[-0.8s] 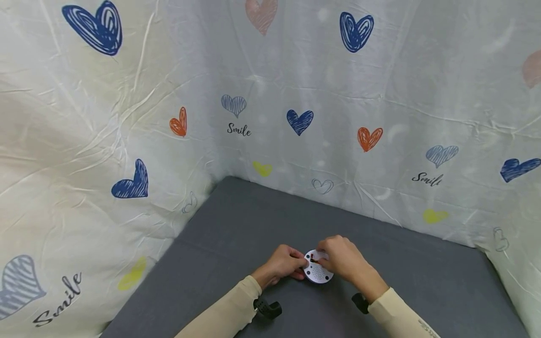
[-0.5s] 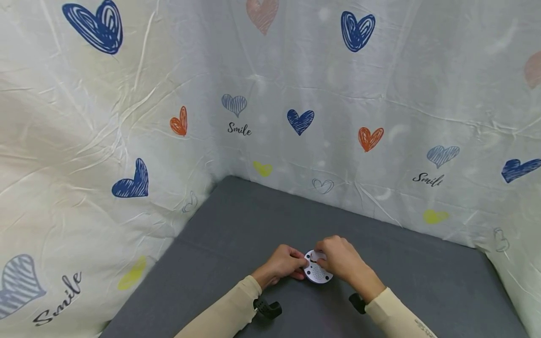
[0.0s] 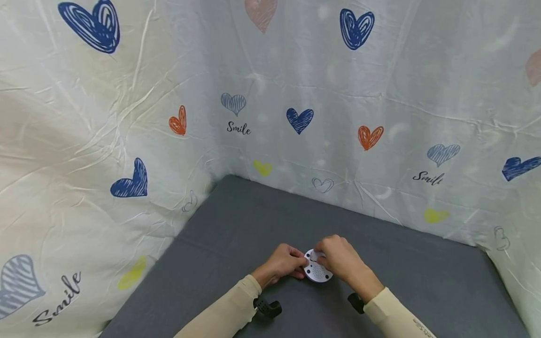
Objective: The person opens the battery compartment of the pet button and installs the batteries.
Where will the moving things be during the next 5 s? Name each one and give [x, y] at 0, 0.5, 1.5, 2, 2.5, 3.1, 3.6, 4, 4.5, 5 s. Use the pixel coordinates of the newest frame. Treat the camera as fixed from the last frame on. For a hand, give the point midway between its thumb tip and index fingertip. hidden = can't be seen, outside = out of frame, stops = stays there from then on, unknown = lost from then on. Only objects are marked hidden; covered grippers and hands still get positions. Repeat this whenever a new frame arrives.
round pink and white pet button: [319, 266] [318, 266] [319, 266] [319, 265] [319, 266] [320, 265] [320, 265] [319, 266] [319, 266] [321, 251]
small white battery cover: [319, 256] [318, 258] [321, 257] [320, 257] [320, 257] [321, 257] [321, 257] [320, 256] [320, 256] [324, 243]
left hand: [292, 260] [292, 261] [291, 261] [292, 260] [292, 260] [292, 260] [292, 260] [292, 260] [291, 258] [294, 243]
right hand: [300, 253] [302, 253] [307, 248] [305, 251] [305, 251] [314, 252] [312, 260] [310, 265] [310, 263] [314, 247]

